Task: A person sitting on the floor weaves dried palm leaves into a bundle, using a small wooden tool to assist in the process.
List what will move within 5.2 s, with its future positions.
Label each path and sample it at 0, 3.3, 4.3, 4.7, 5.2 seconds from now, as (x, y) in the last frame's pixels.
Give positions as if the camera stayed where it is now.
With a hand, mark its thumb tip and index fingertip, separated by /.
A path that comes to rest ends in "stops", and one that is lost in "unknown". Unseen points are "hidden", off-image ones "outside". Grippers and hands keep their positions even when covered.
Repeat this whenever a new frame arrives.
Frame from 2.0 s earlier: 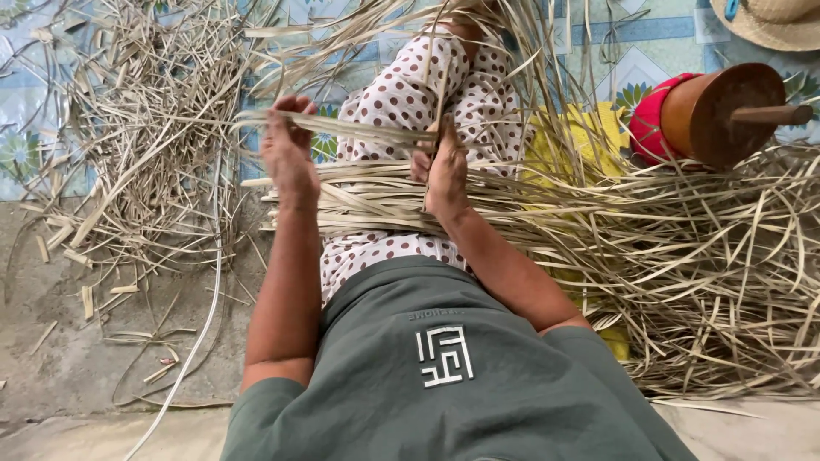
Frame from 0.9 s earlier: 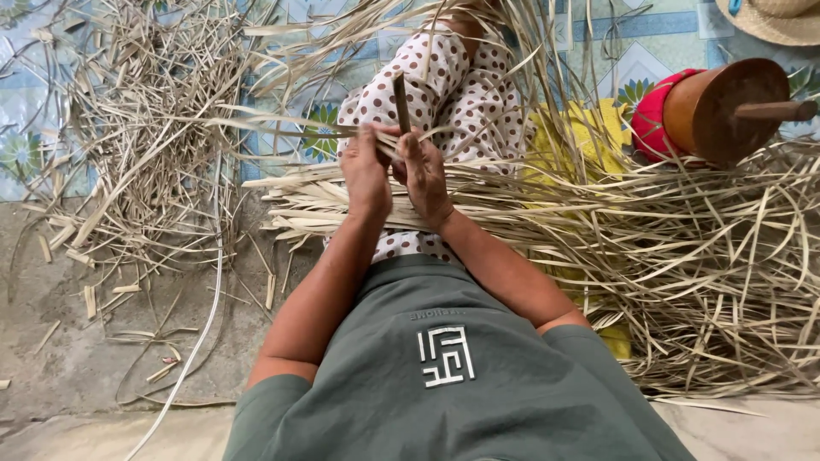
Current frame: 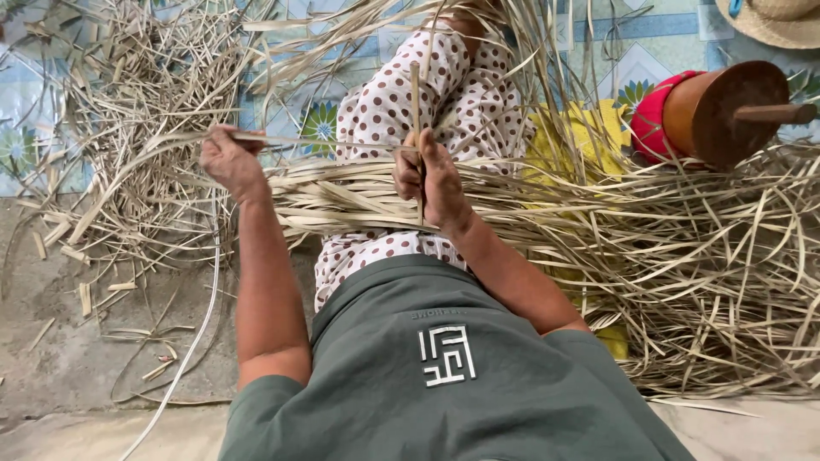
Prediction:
flat wooden scraper stick: (418, 141) hidden (450, 134) (367, 108) (388, 141)
split dried palm leaf strip: (327, 143) (425, 150) (420, 111) (408, 134) (366, 160)
left hand: (210, 126)/(233, 130) (403, 124)/(417, 129) (354, 124)/(348, 121) (361, 131)/(367, 120) (278, 125)/(290, 131)

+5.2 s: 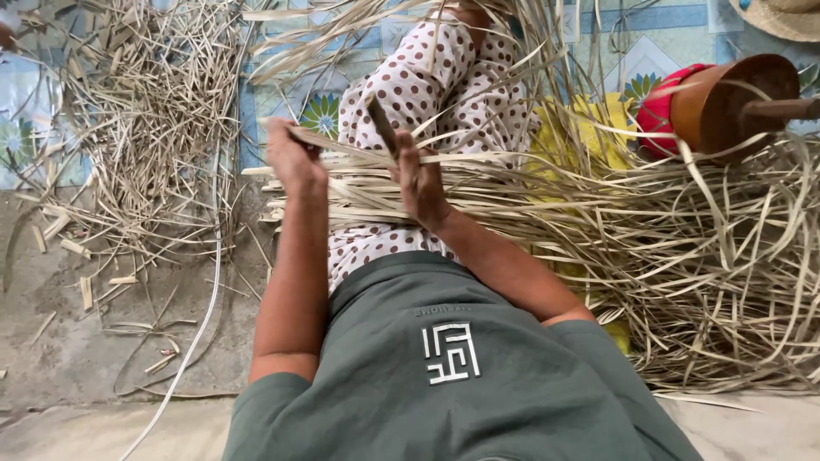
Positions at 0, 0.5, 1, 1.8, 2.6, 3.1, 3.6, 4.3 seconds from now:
flat wooden scraper stick: (387, 134) (440, 149) (401, 116) (492, 144) (414, 136) (452, 149) (424, 130) (462, 156)
split dried palm leaf strip: (365, 154) (315, 163) (406, 150) (387, 155) (415, 166) (398, 163) (424, 165) (428, 170)
left hand: (276, 118)/(289, 124) (100, 166)/(88, 161) (403, 147)/(394, 153) (238, 159)/(235, 177) (420, 170)/(407, 179) (329, 186)/(332, 200) (403, 180)/(393, 162) (391, 189)/(384, 209)
right hand: (405, 140)/(389, 152) (448, 139)/(433, 163) (421, 117)/(403, 159) (504, 117)/(488, 154) (427, 137)/(413, 180) (460, 121)/(441, 155) (443, 128)/(423, 161) (470, 122)/(451, 162)

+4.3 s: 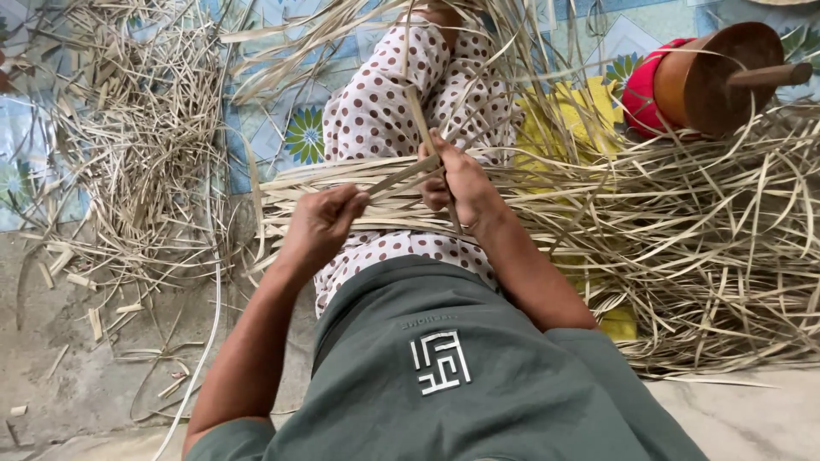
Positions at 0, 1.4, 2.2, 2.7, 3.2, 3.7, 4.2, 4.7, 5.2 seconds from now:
flat wooden scraper stick: (433, 159) (419, 146) (451, 157) (457, 157) (420, 149) (412, 153) (474, 148) (603, 108) (412, 153)
split dried palm leaf strip: (400, 177) (420, 182) (399, 183) (346, 171) (421, 180) (421, 186) (399, 183) (392, 156) (340, 162)
left hand: (365, 199)/(360, 220) (412, 193)/(414, 193) (330, 204)/(335, 223) (185, 213)/(182, 220) (367, 183)/(367, 157) (419, 194)/(426, 215) (319, 222)/(332, 232) (195, 198)/(204, 212) (309, 159)/(317, 166)
right hand: (437, 124)/(423, 166) (434, 140)/(426, 180) (459, 130)/(453, 166) (463, 128)/(459, 159) (438, 145)/(427, 184) (428, 147)/(418, 190) (475, 123)/(472, 156) (590, 96)/(591, 116) (420, 182)/(381, 156)

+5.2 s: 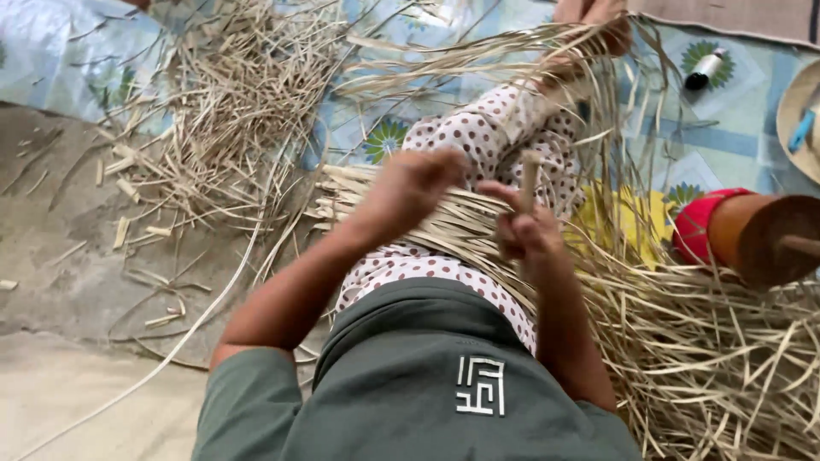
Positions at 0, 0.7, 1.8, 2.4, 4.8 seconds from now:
flat wooden scraper stick: (528, 195) (569, 196) hidden (596, 207) hidden
split dried palm leaf strip: (471, 179) (515, 183) (556, 185) (410, 120) hidden
left hand: (447, 167)/(451, 175) (473, 209)/(476, 198) (518, 194)/(523, 183) (405, 124)/(386, 142) (341, 179)/(305, 163)
right hand: (530, 221)/(494, 186) (559, 201)/(530, 176) outside (573, 216)/(559, 209) unknown

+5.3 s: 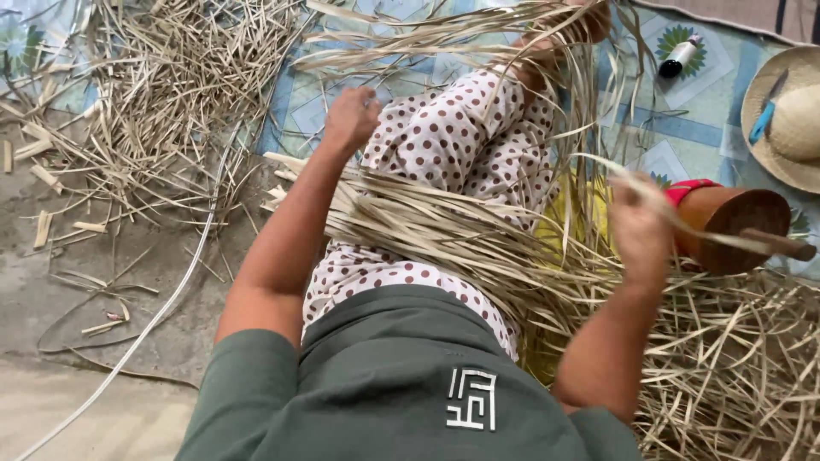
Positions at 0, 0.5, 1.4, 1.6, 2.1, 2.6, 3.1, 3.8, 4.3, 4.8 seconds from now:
flat wooden scraper stick: hidden hidden (577, 135) (573, 129) (533, 135) (498, 141) (468, 146) (557, 196) (535, 146) (496, 112)
long dried palm leaf strip: (653, 199) (611, 182) (515, 144) (510, 156) (622, 159) (452, 87) (494, 121) (484, 183) (468, 112) (517, 118)
left hand: (375, 103)/(371, 97) (475, 110)/(471, 95) (487, 163)/(484, 163) (486, 180)/(487, 167) (382, 162)/(390, 162) (443, 149)/(435, 160) (477, 164)/(474, 182) (426, 187)/(417, 192) (319, 31)/(302, 21) (444, 136)/(452, 134)

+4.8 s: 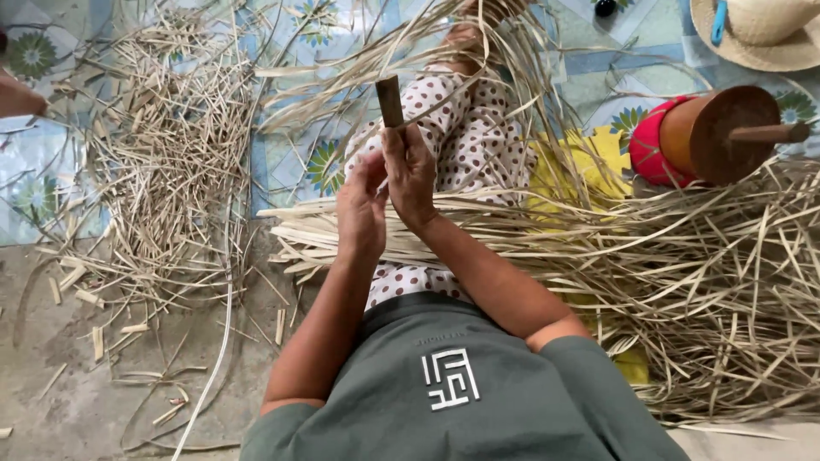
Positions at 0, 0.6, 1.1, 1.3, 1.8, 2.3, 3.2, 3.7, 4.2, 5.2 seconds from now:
flat wooden scraper stick: (393, 118) (372, 136) (378, 198) (411, 172) (415, 125) (446, 171) (445, 172) (413, 150) (469, 169) (602, 119)
long dried palm leaf strip: (416, 115) (406, 138) (340, 135) (352, 124) (436, 135) (361, 137) (366, 143) (395, 157) (388, 149) (291, 123)
left hand: (358, 155)/(368, 151) (359, 115)/(363, 115) (276, 53)/(280, 58) (225, 44)/(237, 38) (376, 132)/(394, 128) (246, 100)/(256, 103) (260, 120)/(282, 124) (391, 158)/(399, 156) (293, 134)/(307, 137) (246, 137)/(261, 136)
right hand: (387, 131)/(380, 150) (370, 150)/(379, 159) (373, 212)/(375, 217) (411, 182)/(393, 188) (409, 142)/(404, 147) (451, 162)/(440, 186) (452, 155)/(439, 182) (406, 159)/(403, 181) (480, 156)/(465, 180) (638, 86)/(600, 112)

